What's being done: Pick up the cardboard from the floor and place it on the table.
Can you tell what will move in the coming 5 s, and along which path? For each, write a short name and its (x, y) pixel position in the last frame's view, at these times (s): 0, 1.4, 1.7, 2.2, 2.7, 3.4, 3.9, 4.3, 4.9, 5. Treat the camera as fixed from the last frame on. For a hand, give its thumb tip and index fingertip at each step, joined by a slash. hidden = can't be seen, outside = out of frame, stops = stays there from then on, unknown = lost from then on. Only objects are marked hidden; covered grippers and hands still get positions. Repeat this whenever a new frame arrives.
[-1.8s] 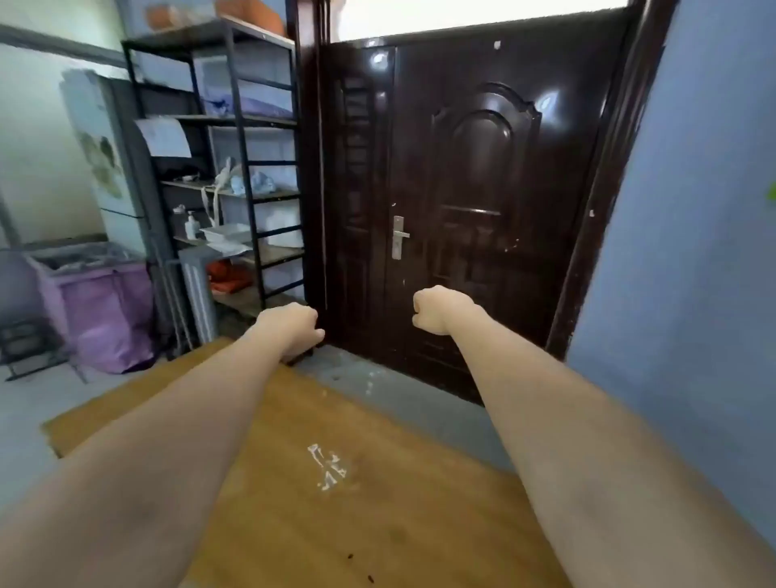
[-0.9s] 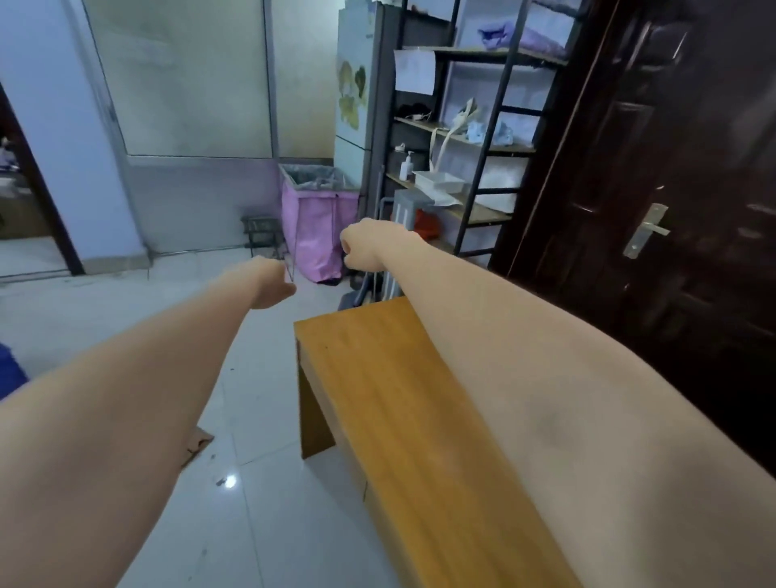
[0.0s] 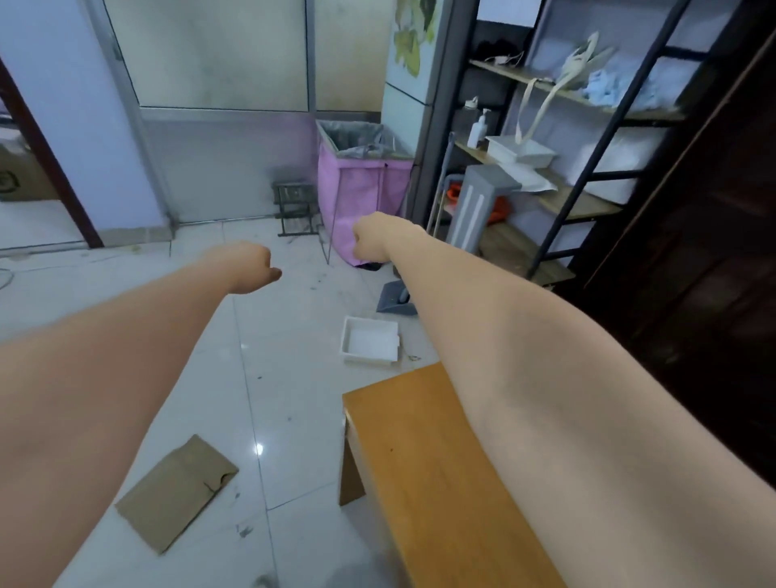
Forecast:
brown cardboard box: (177, 493) (177, 493) (177, 493) (176, 485) (176, 494) (172, 415) (129, 207) (159, 5) outside outside
left hand: (274, 264)/(254, 266) (178, 386)/(173, 394) (157, 470)/(141, 479) (147, 508)/(131, 530) (157, 508)/(128, 544) (135, 427)/(124, 434) (74, 201)/(59, 206) outside outside outside
right hand: (368, 243)/(365, 247) (233, 368)/(238, 373) (235, 430)/(239, 434) (217, 458)/(223, 453) (212, 464)/(221, 460) (204, 387)/(216, 387) (186, 198)/(200, 204) outside/(260, 10) outside outside

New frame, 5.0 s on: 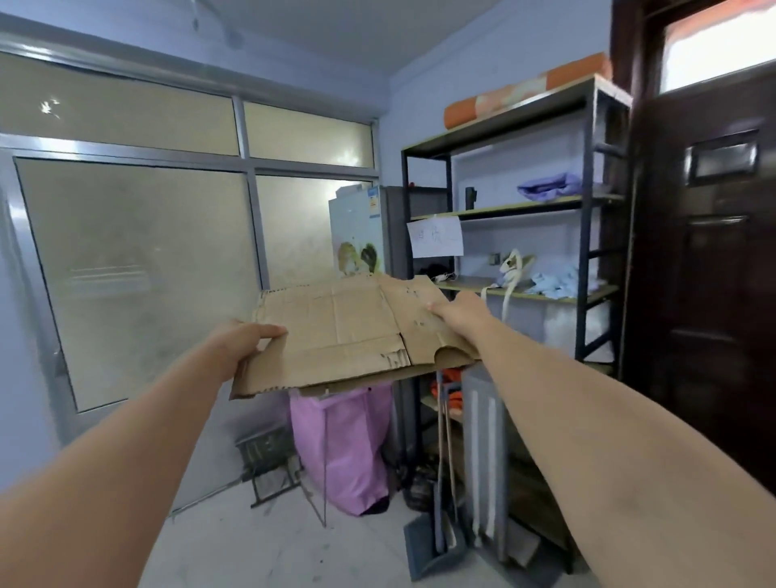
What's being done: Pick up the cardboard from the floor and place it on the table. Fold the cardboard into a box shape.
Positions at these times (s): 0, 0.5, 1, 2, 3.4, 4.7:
brown cardboard box: (352, 331) (598, 385) hidden hidden hidden hidden
left hand: (291, 333)/(269, 341) (504, 366)/(462, 370) outside unknown
right hand: (431, 301)/(449, 308) (756, 356)/outside unknown

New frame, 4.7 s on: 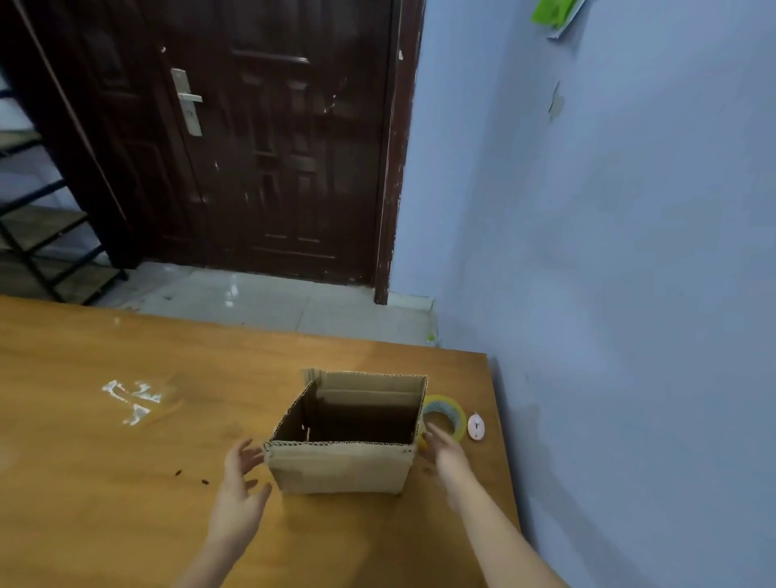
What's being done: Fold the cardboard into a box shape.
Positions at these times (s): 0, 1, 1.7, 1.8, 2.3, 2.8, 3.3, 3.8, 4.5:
brown cardboard box: (348, 436) (332, 447) (334, 455) (339, 456) (332, 483) (314, 480) (310, 483) (321, 478) (313, 463)
left hand: (262, 482)/(252, 440) (282, 417)/(301, 407) (292, 458)/(308, 434) (301, 454)/(311, 435) (284, 495)/(300, 465) (280, 468)/(258, 428) (279, 465)/(301, 415) (308, 478)/(303, 468) (329, 449)/(326, 414)
right hand: (429, 436)/(421, 424) (399, 424)/(402, 415) (404, 432)/(408, 428) (406, 434)/(410, 429) (394, 456)/(403, 446) (380, 450)/(378, 444) (351, 453)/(353, 442) (344, 478)/(356, 453) (422, 424)/(439, 414)

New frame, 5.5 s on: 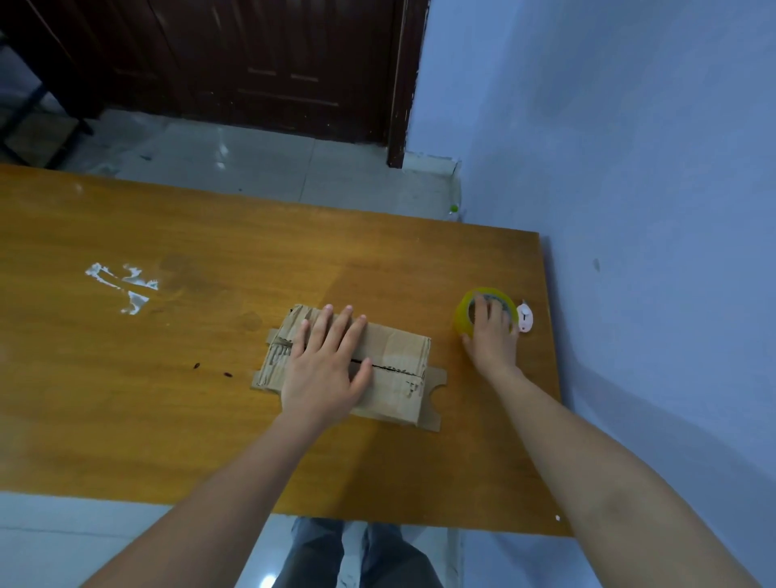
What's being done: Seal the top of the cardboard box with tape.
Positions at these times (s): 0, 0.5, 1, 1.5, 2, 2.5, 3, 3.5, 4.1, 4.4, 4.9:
brown cardboard box: (352, 367) (350, 368) (346, 372) (351, 390) (338, 466) (338, 466) (338, 466) (333, 428) (331, 402) stops
yellow tape roll: (486, 313) (485, 319) (459, 318) (485, 311) (445, 309) (422, 290) (437, 255) (450, 364) (428, 369) (414, 369) (425, 365)
left hand: (369, 356)/(358, 318) (369, 357)/(358, 318) (369, 360)/(361, 312) (366, 323)/(351, 287) (494, 227)/(470, 206) (473, 146)/(465, 164) outside/(409, 40) (309, 318)/(322, 324) (306, 327)/(317, 339) (296, 324)/(307, 333) (315, 327)/(313, 338)
right hand: (465, 332)/(479, 292) (454, 305)/(454, 309) (490, 286)/(486, 291) (505, 214)/(504, 236) (456, 177)/(463, 210) (487, 184)/(476, 153) (416, 309)/(420, 284) (433, 360)/(443, 349) (422, 362)/(430, 364) (417, 373)/(427, 370) (427, 345)/(431, 351)

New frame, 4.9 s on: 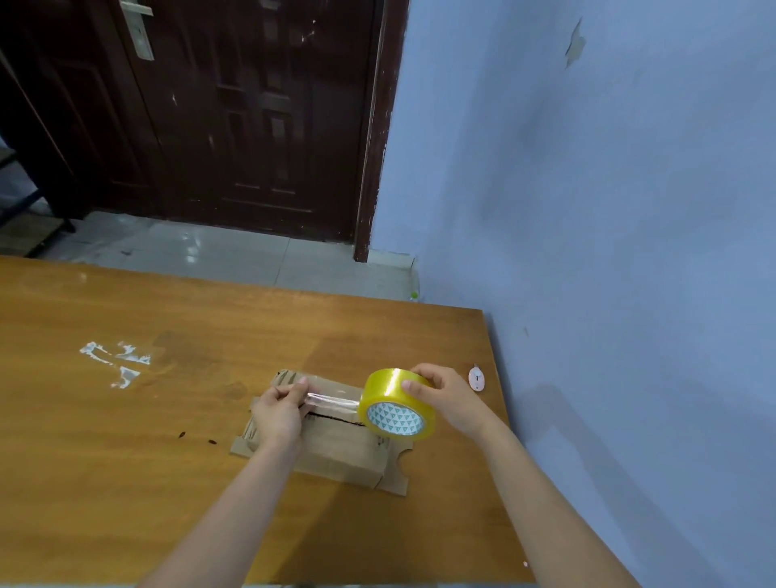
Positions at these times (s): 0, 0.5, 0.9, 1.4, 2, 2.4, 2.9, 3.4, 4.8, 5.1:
brown cardboard box: (325, 433) (327, 429) (317, 432) (310, 430) (304, 425) (305, 425) (306, 424) (309, 428) (277, 431) (279, 432)
yellow tape roll: (396, 405) (442, 424) (426, 433) (413, 432) (404, 427) (402, 428) (427, 438) (412, 431) (411, 424) (406, 412)
left hand: (304, 383)/(303, 391) (303, 383)/(299, 388) (289, 386)/(284, 387) (266, 392)/(259, 404) (261, 393)/(253, 402) (262, 393)/(256, 400) (261, 395)/(259, 400) (248, 393)/(258, 392) (231, 380)/(232, 395) (220, 383)/(229, 393)
right hand: (397, 383)/(400, 392) (418, 405)/(436, 411) (404, 418)/(415, 418) (394, 417)/(406, 421) (380, 408)/(397, 418) (397, 408)/(405, 422) (396, 414)/(425, 412) (395, 392)/(424, 417) (401, 403)/(410, 416) (393, 390)/(401, 401)

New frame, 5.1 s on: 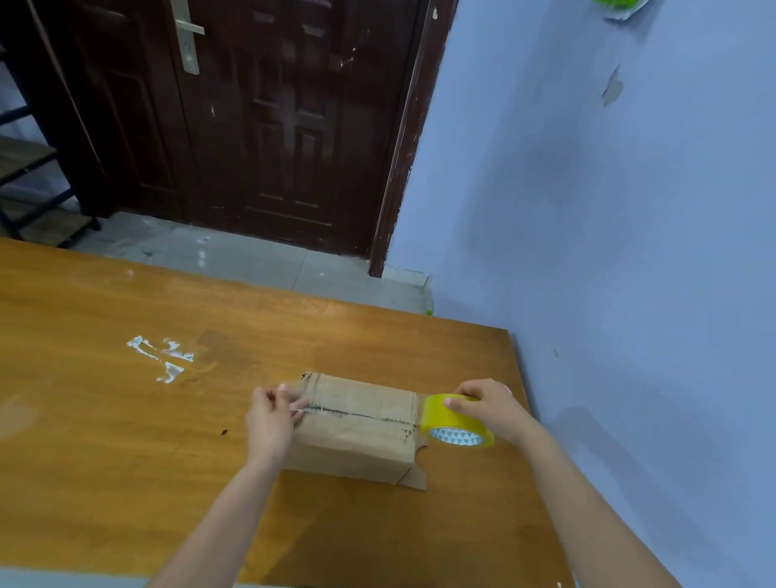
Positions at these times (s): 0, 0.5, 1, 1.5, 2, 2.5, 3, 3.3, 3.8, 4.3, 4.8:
yellow tape roll: (457, 421) (447, 417) (451, 427) (456, 428) (466, 430) (455, 430) (454, 430) (455, 428) (450, 432) stops
right hand: (445, 399)/(451, 410) (424, 385)/(447, 410) (427, 388)/(453, 417) (428, 395)/(455, 419) (435, 398)/(456, 419) (423, 401)/(446, 424) (421, 401)/(437, 417) (425, 396)/(444, 419) (422, 401)/(433, 413) (420, 404)/(444, 424) (440, 409)/(433, 426)

